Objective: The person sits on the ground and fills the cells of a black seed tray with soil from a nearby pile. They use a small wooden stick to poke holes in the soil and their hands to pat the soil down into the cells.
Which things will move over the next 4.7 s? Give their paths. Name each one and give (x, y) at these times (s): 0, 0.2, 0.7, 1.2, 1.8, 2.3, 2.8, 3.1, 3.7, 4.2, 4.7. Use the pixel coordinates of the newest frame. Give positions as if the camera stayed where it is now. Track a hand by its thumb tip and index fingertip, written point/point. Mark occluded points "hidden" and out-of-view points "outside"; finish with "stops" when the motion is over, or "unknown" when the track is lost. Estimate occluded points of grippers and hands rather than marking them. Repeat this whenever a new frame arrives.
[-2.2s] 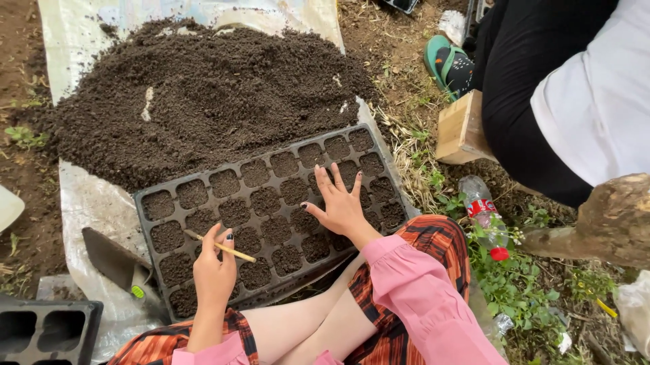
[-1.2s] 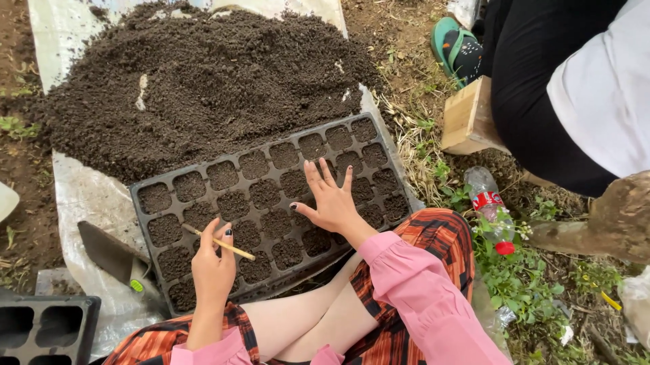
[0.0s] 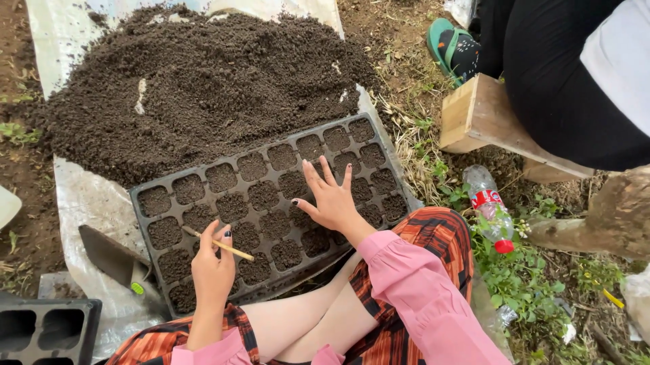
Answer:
small wooden stick: (218, 243) (219, 243) (219, 243) (219, 242) (224, 239) (218, 236) (213, 234) stops
left hand: (227, 237)/(218, 221) (227, 237)/(219, 221) (228, 237)/(220, 221) (228, 237)/(219, 221) (223, 232)/(217, 219) (221, 227)/(213, 213) (212, 224)/(205, 210) stops
right hand: (295, 202)/(303, 163) (298, 198)/(307, 160) (309, 184)/(321, 148) (303, 195)/(310, 160) (296, 200)/(304, 164) (282, 205)/(296, 168) (279, 205)/(291, 168) (278, 202)/(291, 166) (275, 198)/(290, 165) (270, 199)/(287, 164) (267, 200)/(285, 164)

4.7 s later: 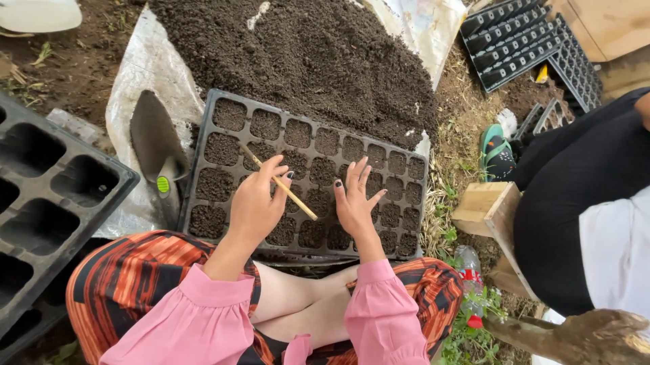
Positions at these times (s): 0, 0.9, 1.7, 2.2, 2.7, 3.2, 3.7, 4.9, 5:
right hand: (331, 181)/(356, 159) (327, 182)/(348, 160) (329, 182)/(354, 158) (333, 184)/(353, 163) (340, 183)/(365, 162) (349, 182)/(373, 164) (320, 184)/(348, 160) (299, 182)/(330, 155) (296, 184)/(328, 157)

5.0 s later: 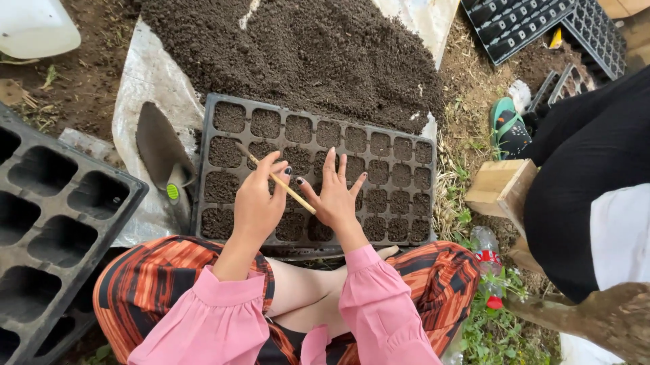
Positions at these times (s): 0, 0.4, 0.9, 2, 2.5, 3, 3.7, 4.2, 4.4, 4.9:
small wooden stick: (275, 178) (276, 182) (275, 178) (274, 179) (246, 169) (251, 171) (224, 173) stops
left hand: (285, 170)/(277, 154) (287, 172)/(280, 156) (287, 173)/(279, 155) (284, 173)/(277, 155) (254, 158)/(247, 139) (263, 163)/(254, 146) (229, 153)/(222, 138) stops
right hand: (298, 180)/(328, 150) (296, 180)/(326, 149) (289, 181)/(321, 149) (299, 178)/(329, 148) (316, 172)/(343, 146) (311, 178)/(339, 152) (274, 185)/(312, 147) (265, 181)/(297, 147) (262, 181)/(295, 147) (256, 177)/(289, 145)

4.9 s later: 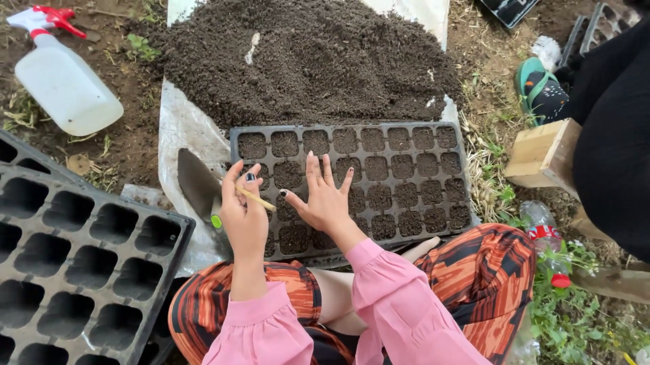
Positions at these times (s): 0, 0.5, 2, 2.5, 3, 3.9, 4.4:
right hand: (282, 192)/(308, 156) (277, 195)/(305, 157) (293, 190)/(319, 155) (266, 203)/(285, 158) (260, 204)/(279, 161) (258, 204)/(269, 161) (257, 203)/(269, 160)

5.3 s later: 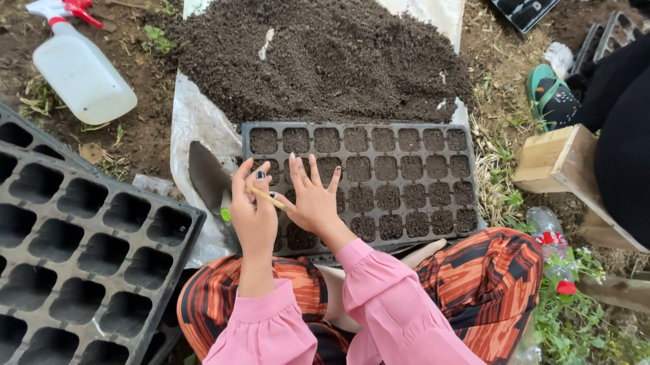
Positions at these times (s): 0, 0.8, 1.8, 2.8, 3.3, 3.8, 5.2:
small wooden stick: (257, 192) (254, 194) (256, 195) (254, 194) (255, 193) (255, 194) (466, 242)
left hand: (258, 177)/(251, 163) (257, 177)/(251, 164) (259, 176)/(250, 163) (256, 177)/(250, 164) (256, 177)/(250, 164) (256, 176)/(250, 163) (339, 239)/(332, 208)
right hand: (272, 195)/(291, 157) (276, 188)/(296, 154) (265, 207)/(282, 164) (269, 194)/(290, 155) (270, 193)/(286, 154) (272, 197)/(292, 159) (442, 218)/(438, 210)

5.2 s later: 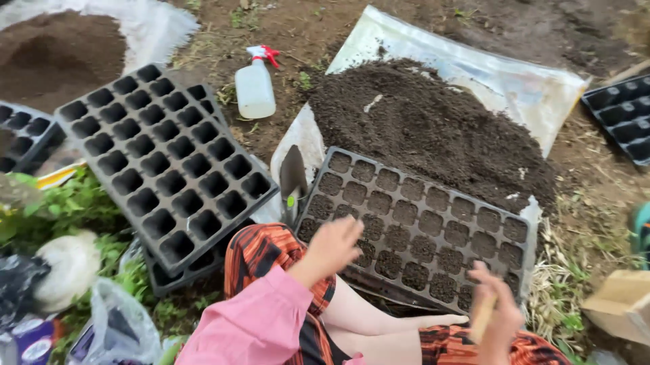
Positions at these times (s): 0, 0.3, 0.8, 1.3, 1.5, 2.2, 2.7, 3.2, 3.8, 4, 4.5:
small wooden stick: (483, 316) (567, 360) outside (549, 331) (546, 332) (548, 345) (551, 348) (546, 347) (544, 350) (546, 351) (539, 348)
left hand: (365, 259)/(370, 230) (346, 216)/(340, 188) (349, 206)/(342, 180) (351, 203)/(345, 176) (351, 202)/(345, 174) (345, 198)/(338, 172) (342, 196)/(332, 172) (341, 195)/(329, 171) (350, 206)/(342, 179) (349, 204)/(340, 177) (346, 201)/(336, 173)
right hand: (467, 283)/(465, 273) (568, 318)/(542, 305) (573, 323)/(537, 305) (565, 313)/(528, 297) (554, 308)/(521, 295) (546, 307)/(518, 294) (546, 306)/(518, 295) (538, 301)/(514, 294) (539, 304)/(512, 295) (539, 304)/(510, 294) (534, 303)/(506, 294)

